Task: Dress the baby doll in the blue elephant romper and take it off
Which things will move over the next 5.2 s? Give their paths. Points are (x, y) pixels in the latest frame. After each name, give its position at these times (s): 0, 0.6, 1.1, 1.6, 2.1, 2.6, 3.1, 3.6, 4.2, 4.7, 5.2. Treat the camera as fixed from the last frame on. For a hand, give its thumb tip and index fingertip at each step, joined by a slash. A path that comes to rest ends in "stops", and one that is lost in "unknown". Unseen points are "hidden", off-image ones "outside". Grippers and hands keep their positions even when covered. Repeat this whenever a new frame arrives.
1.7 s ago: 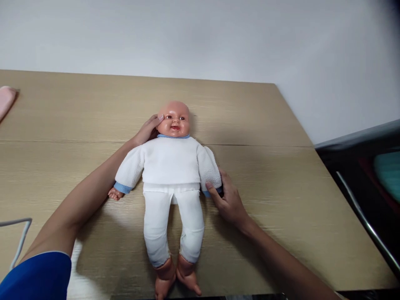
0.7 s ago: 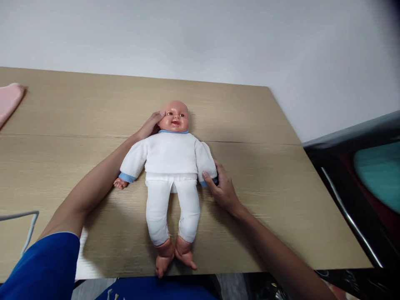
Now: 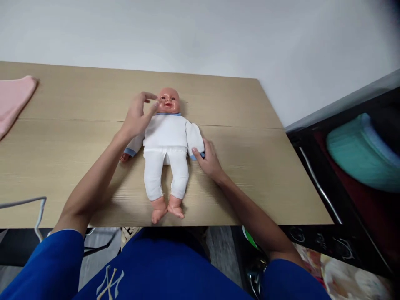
blue elephant romper: hidden (194, 221) (193, 221) (194, 263) (191, 285) (202, 280) (185, 256) (184, 255) (175, 261) (176, 275) (179, 273)
left hand: (161, 106)/(157, 102) (165, 254)/(166, 251) (189, 216)/(184, 205) (172, 257)/(172, 243) (182, 275)/(186, 247) (190, 275)/(175, 250) (192, 277)/(178, 218) (184, 251)/(176, 231) (172, 251)/(172, 232) (164, 252)/(165, 234) (159, 292)/(173, 247)
right hand: (192, 149)/(196, 138) (204, 249)/(202, 240) (209, 210)/(206, 207) (214, 268)/(203, 260) (200, 297)/outside (224, 259)/(214, 252) (191, 246)/(196, 239) (196, 257)/(214, 225) (178, 269)/(167, 230) (176, 270)/(161, 240) (180, 254)/(170, 230)

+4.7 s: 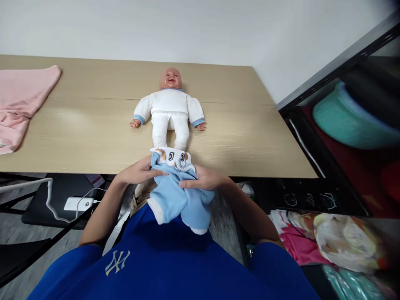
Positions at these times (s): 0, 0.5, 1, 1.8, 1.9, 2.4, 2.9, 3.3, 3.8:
blue elephant romper: (178, 188) (181, 188) (182, 181) (172, 168) (171, 168) (173, 165) (173, 159) (173, 156) (172, 155)
left hand: (169, 176)/(169, 170) (165, 196)/(175, 178) (175, 164)/(175, 164) (159, 165)/(153, 160) (158, 164)/(153, 161) (158, 158)/(158, 146) (157, 152)/(160, 143) (158, 155)/(162, 138) (158, 152)/(161, 134)
right hand: (178, 186)/(166, 173) (181, 176)/(173, 172) (189, 183)/(172, 172) (171, 161)/(169, 149) (170, 161)/(168, 149) (168, 162)/(165, 147) (171, 158)/(170, 144) (171, 155)/(170, 140) (170, 153)/(168, 141)

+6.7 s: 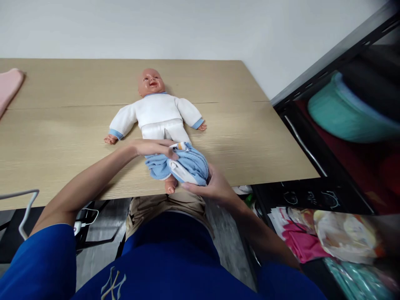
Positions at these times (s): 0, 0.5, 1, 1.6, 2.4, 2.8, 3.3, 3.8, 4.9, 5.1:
blue elephant romper: (180, 164) (186, 169) (188, 172) (180, 166) (178, 162) (179, 163) (179, 153) (179, 153) (170, 147) (166, 139)
left hand: (179, 165)/(177, 163) (185, 168)/(182, 163) (183, 168)/(179, 158) (176, 164)/(185, 147) (173, 162)/(183, 143) (174, 163)/(179, 145) (178, 154)/(180, 142) (177, 157)/(179, 154) (149, 137)/(147, 131) (148, 118)/(145, 124)
right hand: (183, 182)/(181, 160) (186, 179)/(188, 164) (197, 171)/(197, 170) (190, 165)/(189, 156) (182, 174)/(193, 147) (193, 179)/(187, 157) (188, 160)/(191, 147) (192, 155)/(191, 149) (181, 125)/(184, 125) (177, 112)/(183, 117)

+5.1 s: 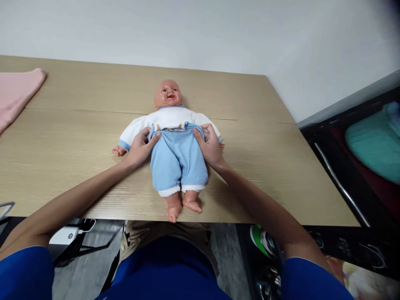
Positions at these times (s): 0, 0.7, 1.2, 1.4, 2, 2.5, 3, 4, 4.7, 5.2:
right hand: (194, 130)/(198, 133) (196, 137)/(191, 137) (194, 128)/(196, 135) (198, 136)/(199, 138) (200, 144)/(202, 142) (201, 136)/(198, 130) (206, 130)/(201, 133) (202, 127)/(200, 130) (204, 127)/(204, 130) (179, 106)/(178, 103)

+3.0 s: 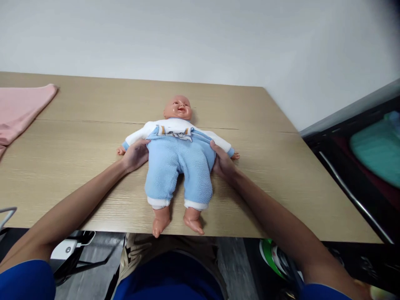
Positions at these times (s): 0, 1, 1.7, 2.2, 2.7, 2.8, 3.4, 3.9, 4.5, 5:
blue elephant romper: (180, 161) (180, 158) (178, 161) (176, 162) (175, 163) (175, 162) (170, 161) (168, 159) (170, 160) (172, 160)
left hand: (153, 141)/(157, 143) (147, 131)/(155, 137) (152, 135)/(149, 140) (150, 135)/(149, 142) (147, 137)/(149, 140) (147, 138)/(150, 141) (132, 144)/(134, 141) (132, 125)/(136, 133) (140, 123)/(142, 131) (144, 117)/(144, 125)
right hand: (209, 139)/(204, 142) (205, 137)/(203, 139) (206, 136)/(207, 139) (182, 116)/(181, 114) (144, 137)/(136, 136) (143, 136)/(135, 134) (157, 125)/(142, 124) (148, 132)/(160, 136) (151, 132)/(153, 130) (154, 134)/(155, 126)

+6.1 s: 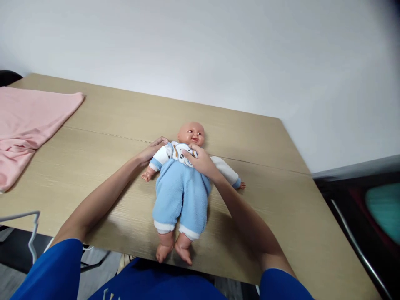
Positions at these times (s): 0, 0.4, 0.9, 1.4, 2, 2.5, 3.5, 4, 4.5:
right hand: (182, 151)/(185, 154) (189, 150)/(187, 149) (191, 150)/(189, 152) (189, 153)/(190, 154) (219, 178)/(220, 167) (237, 176)/(244, 165) (224, 165)/(222, 170) unknown

